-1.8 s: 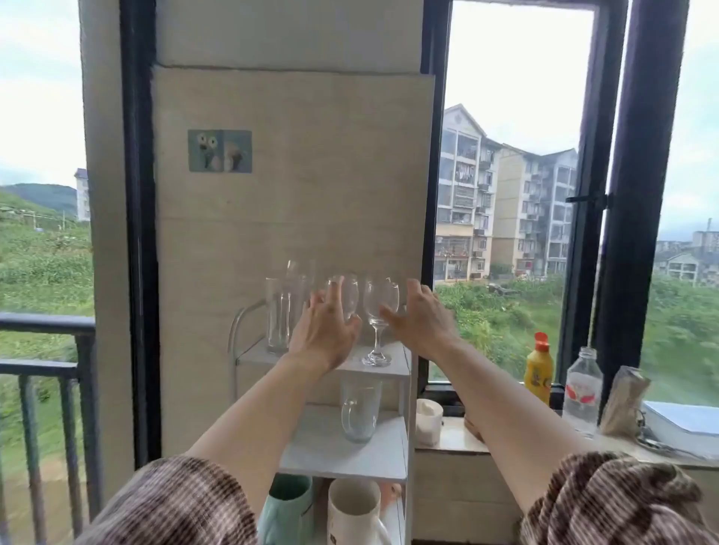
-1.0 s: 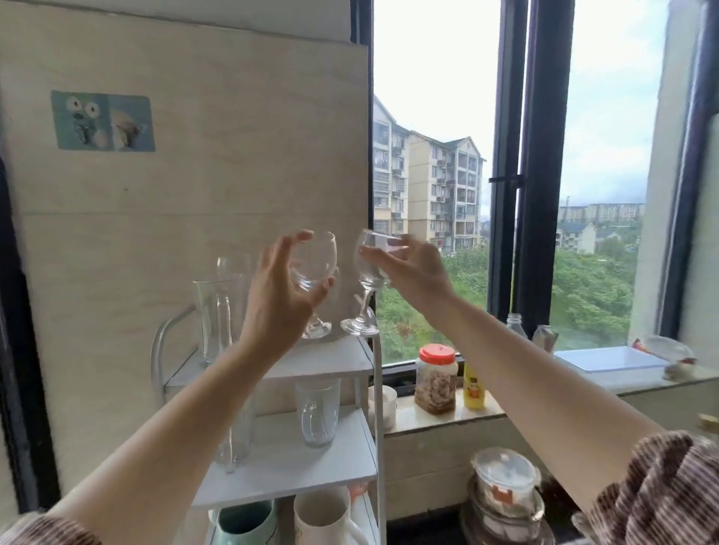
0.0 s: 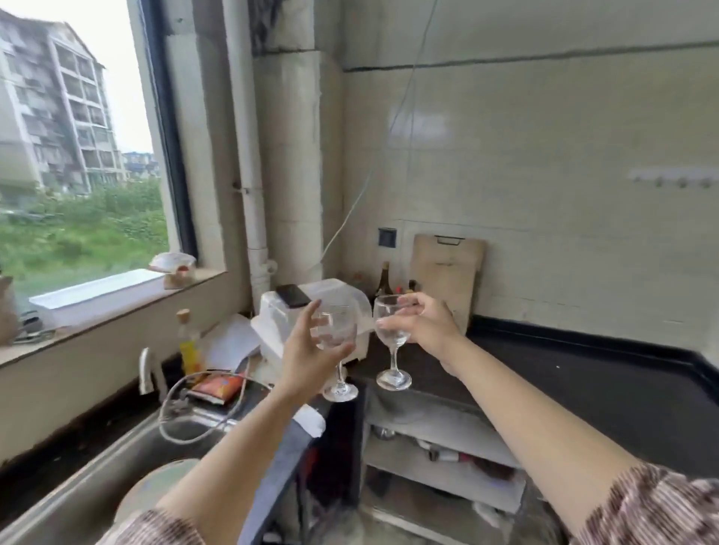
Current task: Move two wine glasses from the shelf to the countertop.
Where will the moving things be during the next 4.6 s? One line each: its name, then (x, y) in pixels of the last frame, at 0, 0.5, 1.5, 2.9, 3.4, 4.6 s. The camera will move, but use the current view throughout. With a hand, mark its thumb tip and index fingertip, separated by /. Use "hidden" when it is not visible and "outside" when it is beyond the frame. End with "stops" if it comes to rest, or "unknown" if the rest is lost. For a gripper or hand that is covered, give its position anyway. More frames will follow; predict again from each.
small wine glass: (337, 342) (483, 316) (548, 332) (535, 329) stops
small wine glass: (392, 334) (522, 316) (569, 334) (555, 334) stops
left hand: (353, 345)/(327, 299) (493, 318)/(475, 289) (556, 333)/(549, 320) (526, 317)/(517, 305) (448, 318)/(435, 308) unknown
right hand: (376, 323)/(394, 304) (509, 306)/(521, 297) (566, 326)/(572, 320) (537, 307)/(535, 301) (465, 311)/(456, 300) outside

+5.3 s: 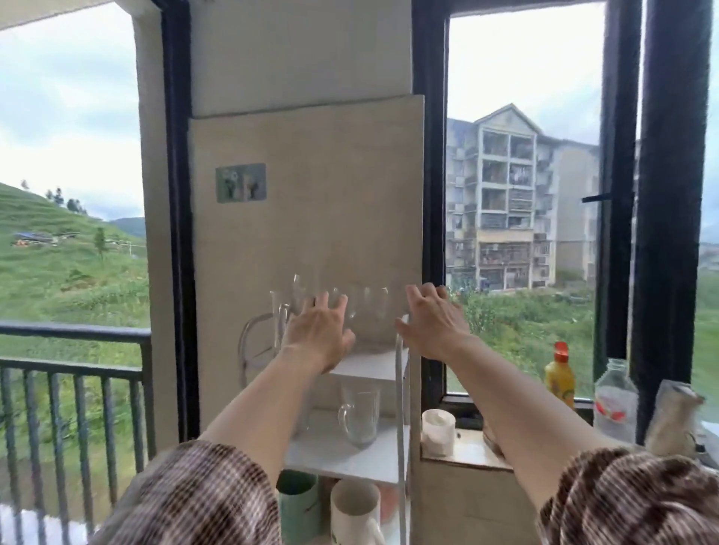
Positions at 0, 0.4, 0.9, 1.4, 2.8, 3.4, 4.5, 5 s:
small wine glass: hidden hidden (347, 305) (376, 264) hidden hidden hidden hidden
small wine glass: (376, 309) (376, 309) (376, 306) (435, 271) hidden hidden hidden hidden
left hand: (351, 326)/(341, 292) (351, 299)/(347, 276) (354, 301)/(347, 284) (391, 264)/(375, 236) unknown
right hand: (393, 319)/(407, 297) (368, 300)/(381, 274) (364, 301)/(374, 292) (428, 262)/(443, 255) unknown

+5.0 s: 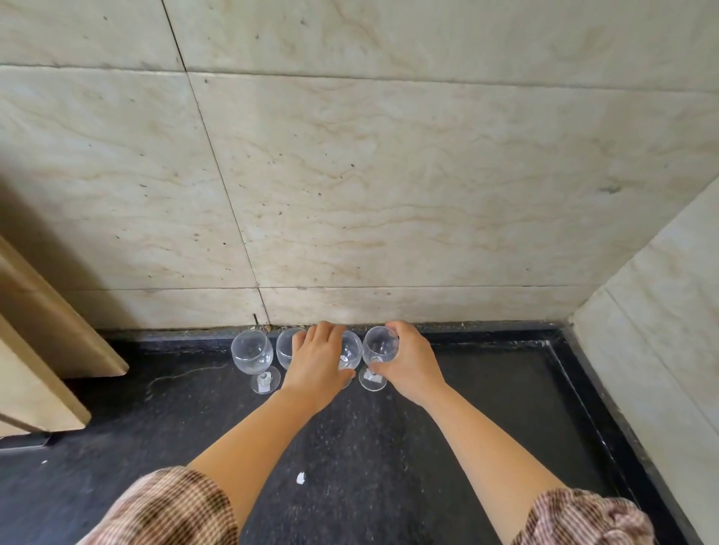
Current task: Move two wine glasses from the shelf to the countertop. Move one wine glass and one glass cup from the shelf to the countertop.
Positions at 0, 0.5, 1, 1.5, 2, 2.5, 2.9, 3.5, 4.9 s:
left hand: (353, 365)/(346, 322) (345, 365)/(330, 312) (267, 406)/(265, 364) outside unknown
right hand: (365, 359)/(379, 330) (365, 368)/(376, 330) (301, 389)/(317, 365) outside unknown

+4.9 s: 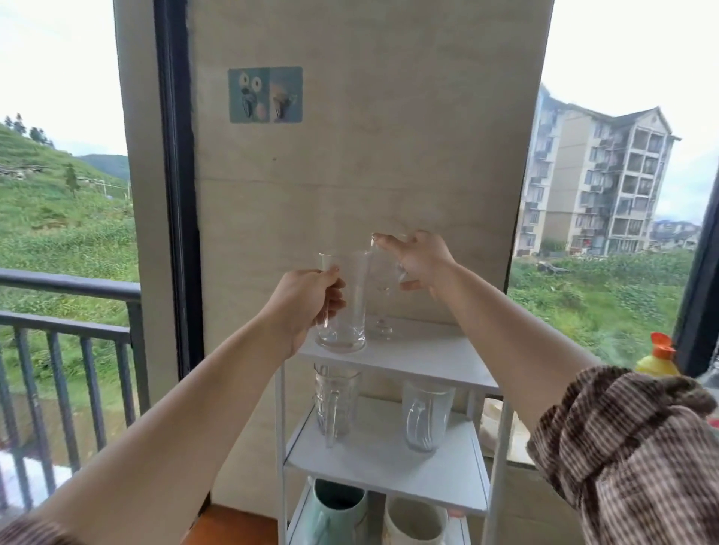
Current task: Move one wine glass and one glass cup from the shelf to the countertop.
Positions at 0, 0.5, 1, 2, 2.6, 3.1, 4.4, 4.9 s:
large wine glass: (386, 279) (484, 281) outside hidden hidden hidden hidden hidden
tall flared glass cup with handle: (343, 301) (393, 322) outside hidden hidden hidden hidden hidden
left hand: (335, 269)/(343, 287) (372, 275)/(377, 290) outside unknown
right hand: (371, 234)/(393, 245) (478, 219)/(486, 245) outside unknown

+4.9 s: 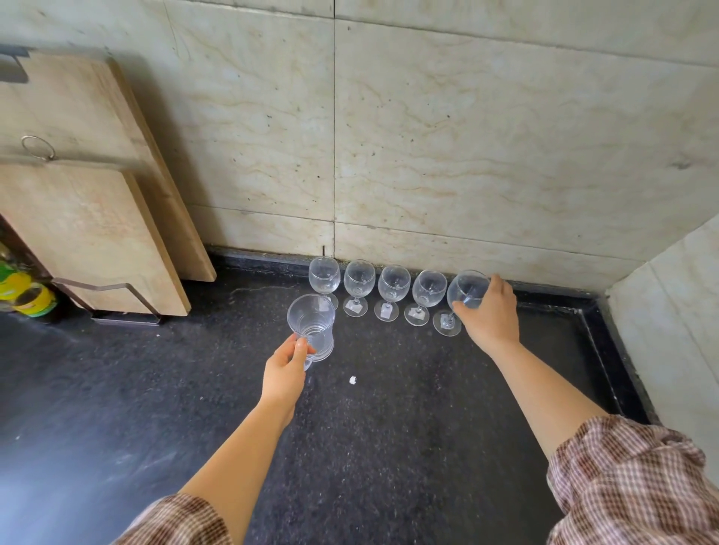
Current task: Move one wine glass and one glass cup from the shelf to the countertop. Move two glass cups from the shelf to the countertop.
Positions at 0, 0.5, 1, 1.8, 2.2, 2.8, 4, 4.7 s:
left hand: (303, 340)/(320, 353) (302, 346)/(306, 352) (110, 490)/(121, 481) unknown
right hand: (456, 301)/(496, 273) (396, 326)/(422, 292) (211, 429)/(221, 363) unknown

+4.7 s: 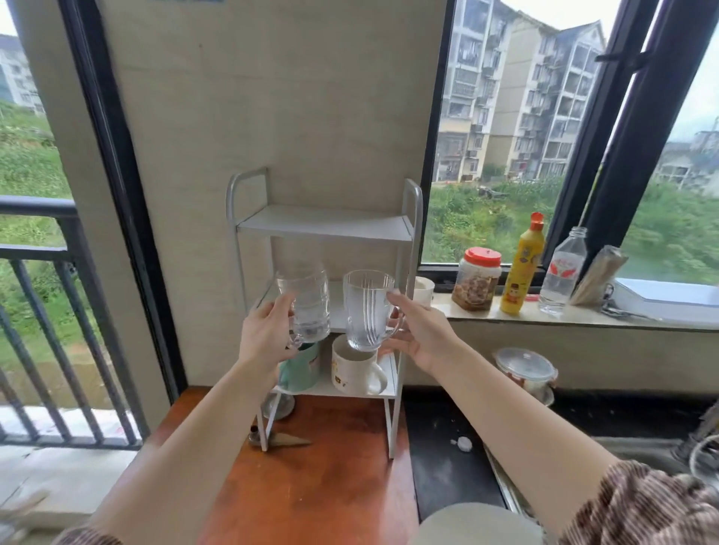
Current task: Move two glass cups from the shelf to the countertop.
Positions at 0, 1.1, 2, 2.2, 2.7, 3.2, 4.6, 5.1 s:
grid-patterned glass cup with handle: (304, 306) outside hidden hidden hidden hidden hidden hidden
ribbed glass cup with handle: (368, 310) outside hidden hidden hidden hidden hidden hidden
left hand: (293, 289)/(295, 308) outside unknown

